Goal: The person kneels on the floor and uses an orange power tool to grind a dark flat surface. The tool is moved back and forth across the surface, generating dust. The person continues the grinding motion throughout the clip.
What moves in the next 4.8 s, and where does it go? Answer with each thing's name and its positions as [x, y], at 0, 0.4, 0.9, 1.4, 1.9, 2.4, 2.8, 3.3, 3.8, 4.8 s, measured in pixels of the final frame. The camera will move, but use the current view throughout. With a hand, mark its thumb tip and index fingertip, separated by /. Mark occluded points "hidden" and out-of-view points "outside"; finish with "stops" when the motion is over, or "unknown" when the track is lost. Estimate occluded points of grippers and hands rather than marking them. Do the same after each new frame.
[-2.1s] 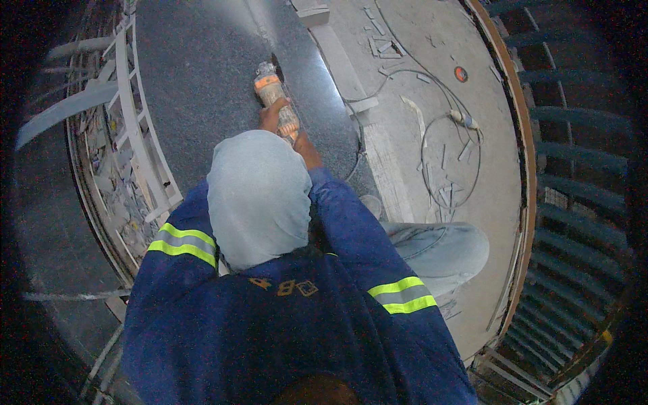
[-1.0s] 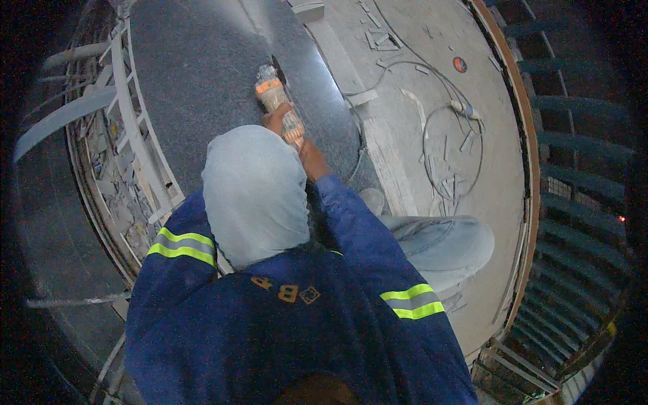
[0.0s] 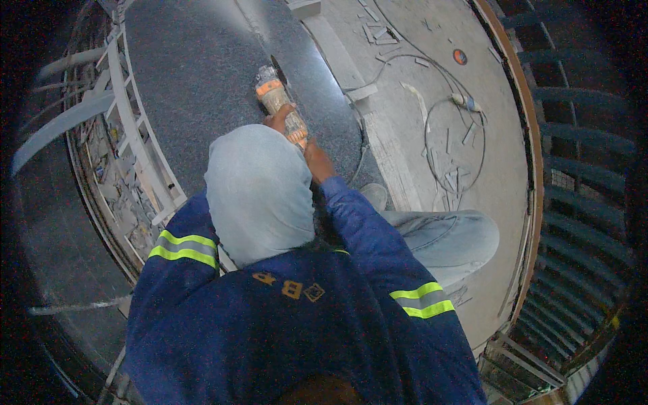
left hand: [291, 106]/[293, 111] [285, 94]/[287, 99] [291, 105]/[292, 110] [285, 99]/[287, 103] [285, 100]/[287, 104] [292, 106]/[292, 111] [286, 97]/[287, 101] [294, 107]/[295, 112] [284, 98]/[285, 103] [289, 108]/[293, 112]
right hand: [294, 162]/[309, 146] [286, 148]/[299, 133] [294, 159]/[307, 143] [286, 153]/[301, 134] [290, 153]/[302, 137] [294, 163]/[308, 149] [288, 150]/[303, 136] [298, 166]/[312, 151] [285, 152]/[302, 143] [293, 167]/[309, 149]

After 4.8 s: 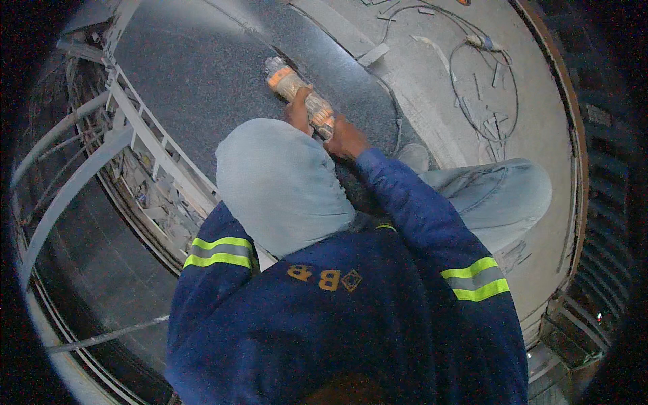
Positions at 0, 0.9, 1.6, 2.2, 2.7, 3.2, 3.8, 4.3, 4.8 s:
left hand: [305, 88]/[311, 91] [307, 90]/[312, 95] [290, 76]/[298, 77] [295, 81]/[302, 83] [291, 75]/[299, 76] [292, 79]/[299, 82] [298, 84]/[305, 86] [292, 74]/[297, 75] [296, 83]/[305, 85]
right hand: [325, 145]/[338, 123] [327, 145]/[339, 126] [315, 137]/[330, 114] [325, 145]/[339, 125] [314, 134]/[330, 114] [324, 143]/[335, 122] [324, 150]/[342, 132] [316, 134]/[330, 115] [324, 146]/[342, 131]

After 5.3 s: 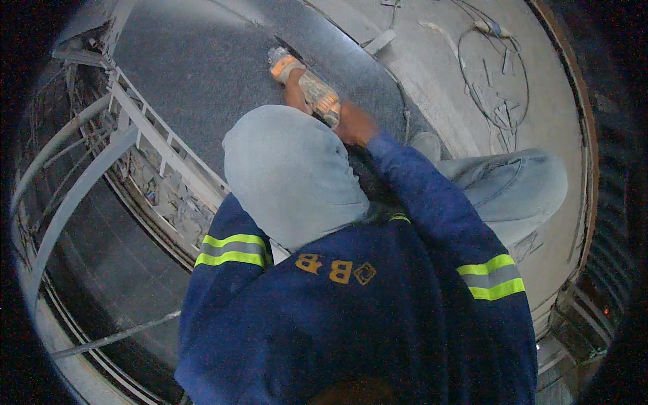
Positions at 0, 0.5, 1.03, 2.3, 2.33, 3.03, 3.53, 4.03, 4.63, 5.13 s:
right hand: [328, 132]/[344, 114] [324, 129]/[341, 112] [334, 140]/[353, 121] [323, 128]/[339, 109] [323, 129]/[339, 110] [324, 128]/[339, 110] [338, 136]/[354, 124] [332, 135]/[349, 116] [324, 132]/[342, 110] [335, 137]/[352, 121]

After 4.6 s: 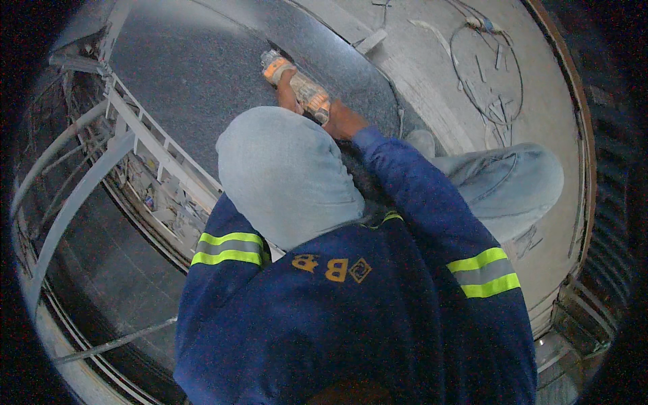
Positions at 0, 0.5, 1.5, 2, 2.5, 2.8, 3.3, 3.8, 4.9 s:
orange angle grinder: [296, 85] [303, 89] [298, 86] [306, 93] [297, 87] [307, 94] [299, 87] stops
left hand: [289, 71]/[298, 73] [299, 75]/[306, 78] [293, 71]/[303, 74] [301, 79]/[310, 82] [294, 73]/[304, 75] [301, 79]/[308, 81] [294, 72]/[303, 74] stops
right hand: [318, 132]/[336, 111] [329, 137]/[345, 121] [322, 132]/[339, 115] [334, 143]/[350, 128] [322, 134]/[340, 116] [332, 146]/[347, 127] [328, 134]/[338, 115] [331, 139]/[343, 121] [326, 137]/[339, 117]

